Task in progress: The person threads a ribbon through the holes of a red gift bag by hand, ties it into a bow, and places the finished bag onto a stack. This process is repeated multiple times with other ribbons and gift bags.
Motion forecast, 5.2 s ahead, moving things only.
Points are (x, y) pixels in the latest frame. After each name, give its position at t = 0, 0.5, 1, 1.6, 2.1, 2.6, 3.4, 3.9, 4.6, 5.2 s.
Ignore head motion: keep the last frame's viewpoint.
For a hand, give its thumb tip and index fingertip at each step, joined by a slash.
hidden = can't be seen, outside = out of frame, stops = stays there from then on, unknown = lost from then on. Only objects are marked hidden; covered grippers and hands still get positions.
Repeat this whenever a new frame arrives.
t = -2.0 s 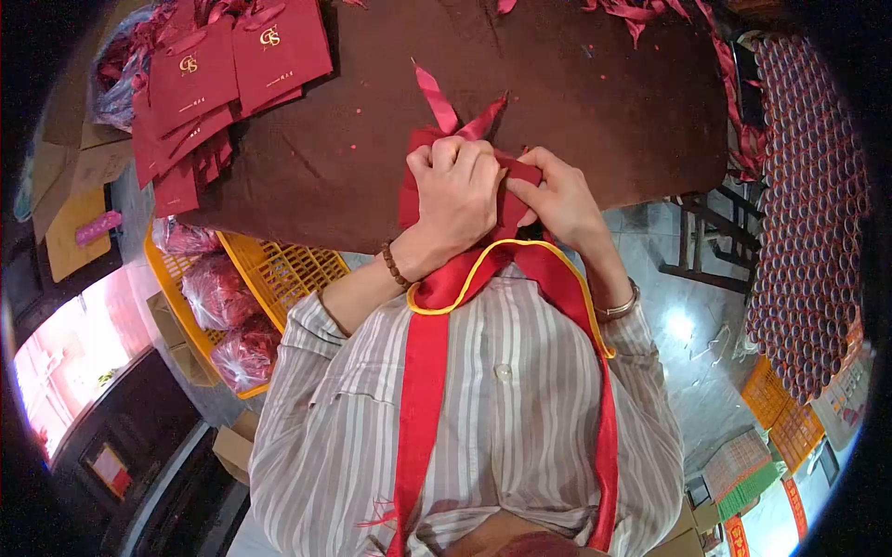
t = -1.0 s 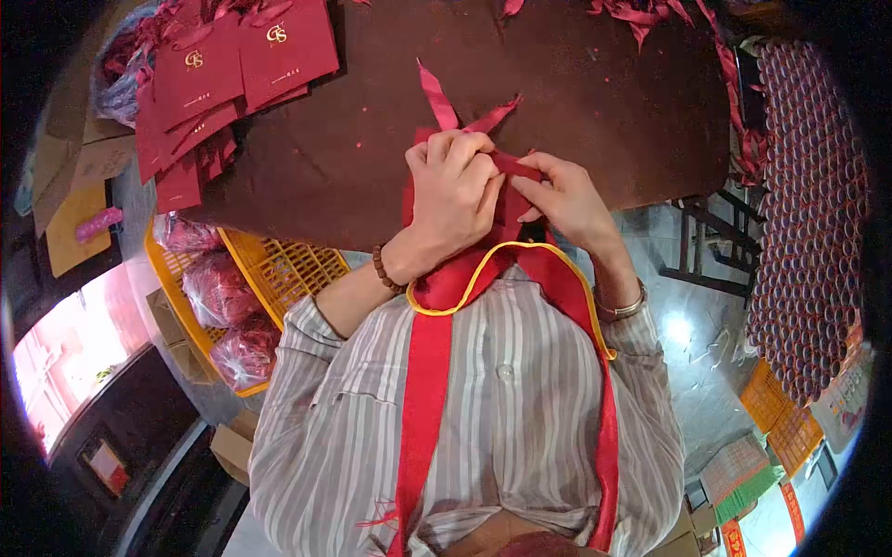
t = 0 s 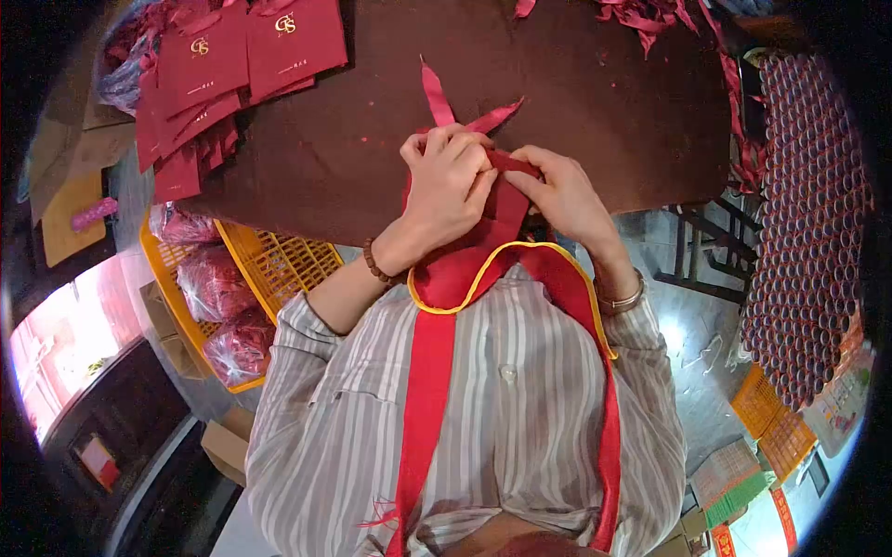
red satin ribbon: (464, 146) (464, 150) (462, 151) (465, 152) (457, 150) (448, 151) (450, 151) (376, 152) (447, 156) (447, 144)
left hand: (489, 172)/(483, 170) (500, 176)/(494, 175) (494, 170)/(487, 169) (502, 176)/(494, 172) (490, 173)/(483, 173) (478, 169)/(472, 170) (482, 169)/(475, 168) (293, 127)/(302, 118) (469, 163)/(463, 161) (483, 162)/(472, 158)
right hand: (513, 171)/(512, 161) (517, 182)/(512, 172) (509, 177)/(502, 160) (513, 185)/(503, 168) (515, 181)/(508, 172) (506, 181)/(497, 170) (506, 174)/(497, 173) (517, 164)/(526, 155) (508, 146)/(493, 156) (502, 167)/(493, 160)

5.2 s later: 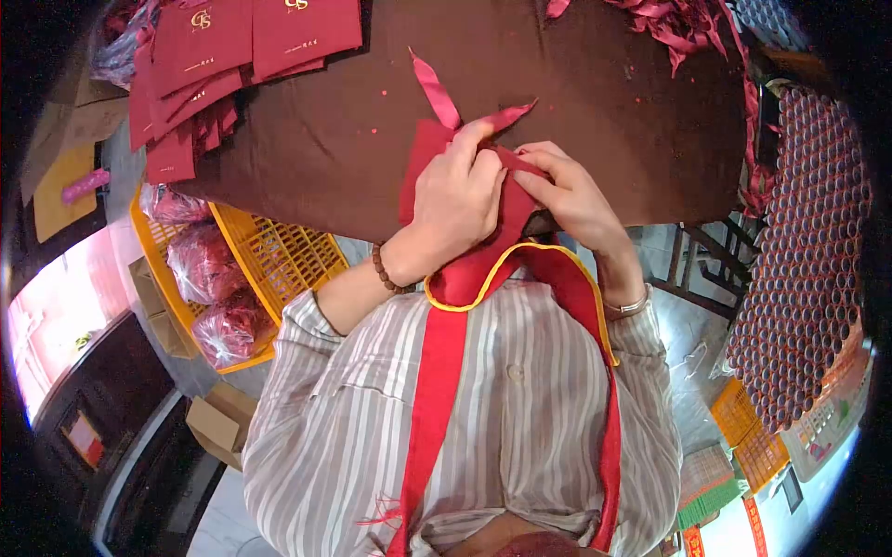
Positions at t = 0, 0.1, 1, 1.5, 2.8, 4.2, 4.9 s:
red satin ribbon: (467, 148) (463, 147) (475, 142) (472, 144) (479, 142) (486, 146) (478, 148)
left hand: (503, 170)/(492, 166) (500, 176)/(490, 169) (509, 187)/(504, 179) (507, 189)/(502, 181) (508, 177)/(507, 170) (506, 191)/(508, 187) (505, 183)/(500, 181)
right hand: (520, 177)/(510, 167) (521, 178)/(511, 168) (524, 185)/(524, 171) (520, 192)/(522, 178) (526, 178)/(526, 160) (528, 203)/(528, 168) (524, 196)/(517, 178)

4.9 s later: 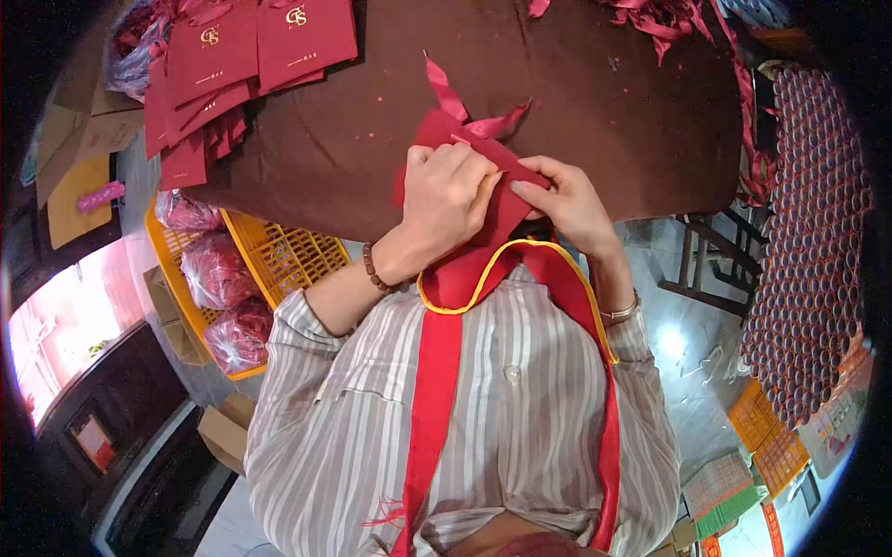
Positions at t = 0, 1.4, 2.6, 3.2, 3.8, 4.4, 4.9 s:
red gift bag with gold logo: (471, 184) (467, 181) (462, 183) stops
left hand: (493, 175)/(487, 173) (492, 174)/(486, 175) (504, 184)/(494, 187) (488, 178)/(479, 182) (493, 184)/(486, 188) stops
right hand: (514, 187)/(507, 172) (518, 178)/(518, 163) (523, 183)/(522, 160) (515, 169)/(503, 171) (517, 170)/(505, 167) (522, 188)/(519, 170) (523, 188)/(518, 167)

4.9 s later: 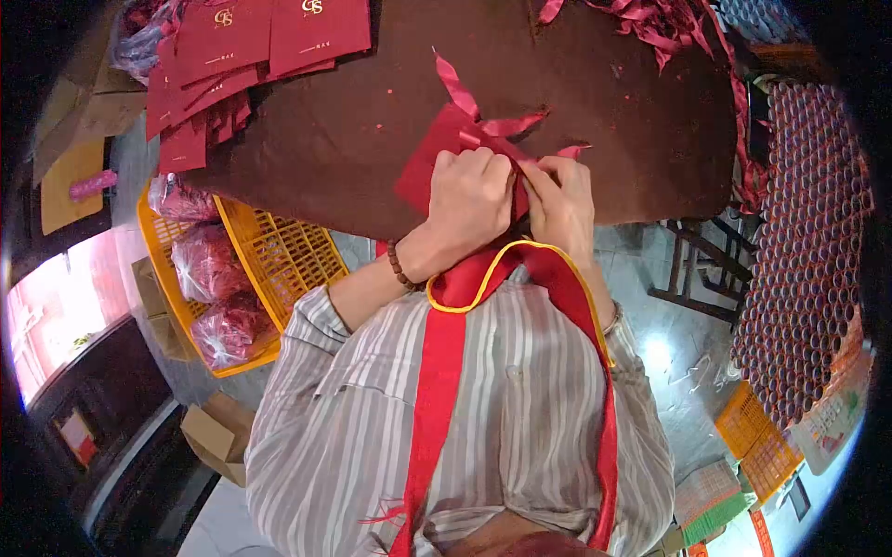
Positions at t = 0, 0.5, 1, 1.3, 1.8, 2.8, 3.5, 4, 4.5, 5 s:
red gift bag with gold logo: (463, 175) (465, 174) (468, 183) (470, 199) (449, 190) (433, 193) (480, 152) (443, 126) (280, 12) (319, 19)
red satin ribbon: (472, 139) (472, 139) (494, 150) (507, 162) (498, 165) (482, 162) (540, 124) (480, 74) outside outside
left hand: (507, 179)/(499, 179) (509, 176)/(507, 168) (508, 167)/(503, 150) (500, 171)/(491, 159) (488, 169)/(468, 163) (550, 69)/(537, 69) (416, 61)/(408, 37) (367, 136)/(361, 85) (191, 58)/(188, 42) (358, 42)/(343, 6)
right hand: (529, 183)/(525, 163) (533, 180)/(529, 161) (526, 185)/(526, 160) (517, 191)/(521, 166) (497, 193)/(497, 176) (483, 192)/(485, 179) (555, 148)/(554, 140) (507, 85)/(538, 50) (506, 62)/(527, 36) (486, 85)/(483, 72)

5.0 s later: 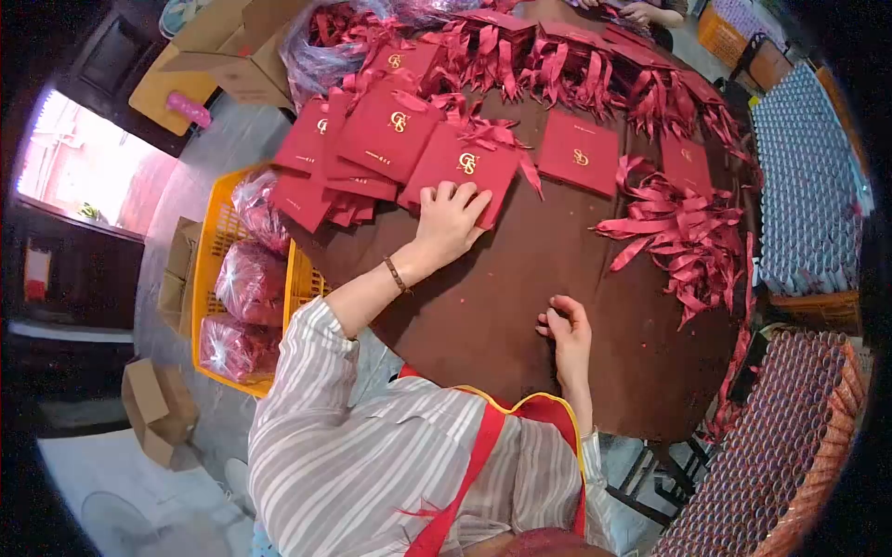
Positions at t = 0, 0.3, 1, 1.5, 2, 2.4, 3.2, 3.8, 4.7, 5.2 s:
red gift bag with gold logo: (578, 150) (578, 150) (578, 150) (596, 159) (619, 265) (585, 331) (553, 358) (537, 371) stops
left hand: (483, 228)/(489, 194) (495, 225)/(493, 187) (577, 168)/(553, 107) (574, 158)/(563, 99) (611, 237)/(613, 202) (574, 311)/(584, 277) (562, 308)/(575, 287) (574, 329)/(596, 325) (560, 338)/(567, 331) (612, 262)/(629, 269)
right hand: (551, 312)/(554, 298) (548, 314)/(549, 302) (577, 280)/(577, 265) (559, 310)/(555, 299) (662, 304)/(663, 290) (626, 331)/(636, 314) (594, 358)/(598, 353) (579, 358)/(593, 341) (568, 355)/(587, 359) (569, 356)/(584, 355)

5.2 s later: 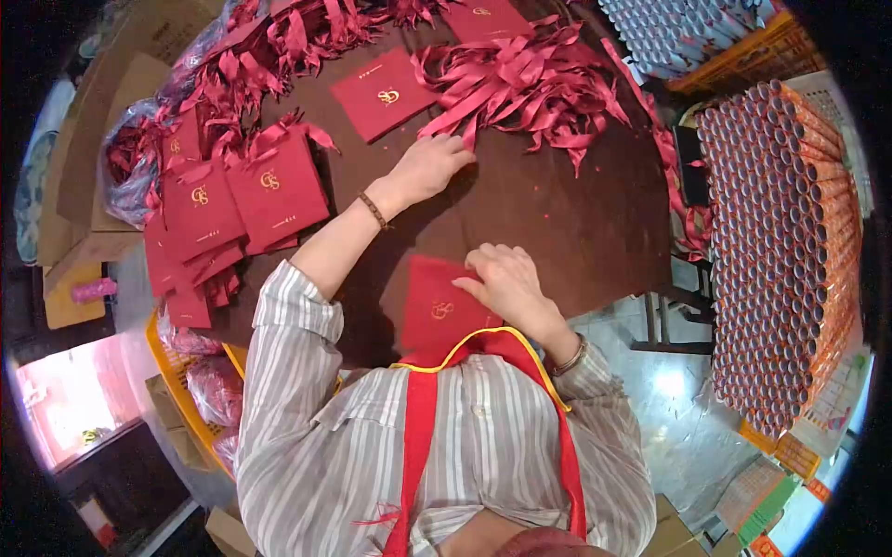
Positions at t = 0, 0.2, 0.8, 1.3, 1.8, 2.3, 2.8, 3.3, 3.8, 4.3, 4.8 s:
red gift bag with gold logo: (449, 309) (447, 310) (465, 294) (453, 299) (447, 272) (446, 289) (444, 306) (457, 303) (451, 297) (451, 300) (435, 311)
red satin ribbon: (475, 120) (476, 130) (388, 135) (367, 245) (368, 268) (372, 276) (378, 280) (354, 279) (339, 277) stops
left hand: (451, 163)/(475, 156) (455, 177)/(474, 163) (356, 146)/(367, 130) (358, 232)/(370, 233) (383, 233)/(396, 236) (405, 253)/(412, 260) (426, 264)/(432, 260) (378, 210)/(396, 209) (403, 271)/(395, 249) (407, 285)/(409, 274) (389, 286)/(387, 276)
right hand: (462, 282)/(476, 270) (460, 283)/(473, 271) (487, 266)/(494, 257) (465, 264)/(475, 253) (471, 231)/(472, 235) (478, 240)/(476, 239) (455, 250)/(445, 225) (456, 263)/(456, 254) (454, 253)/(447, 251) (450, 255)/(442, 255) (427, 261)/(421, 267)

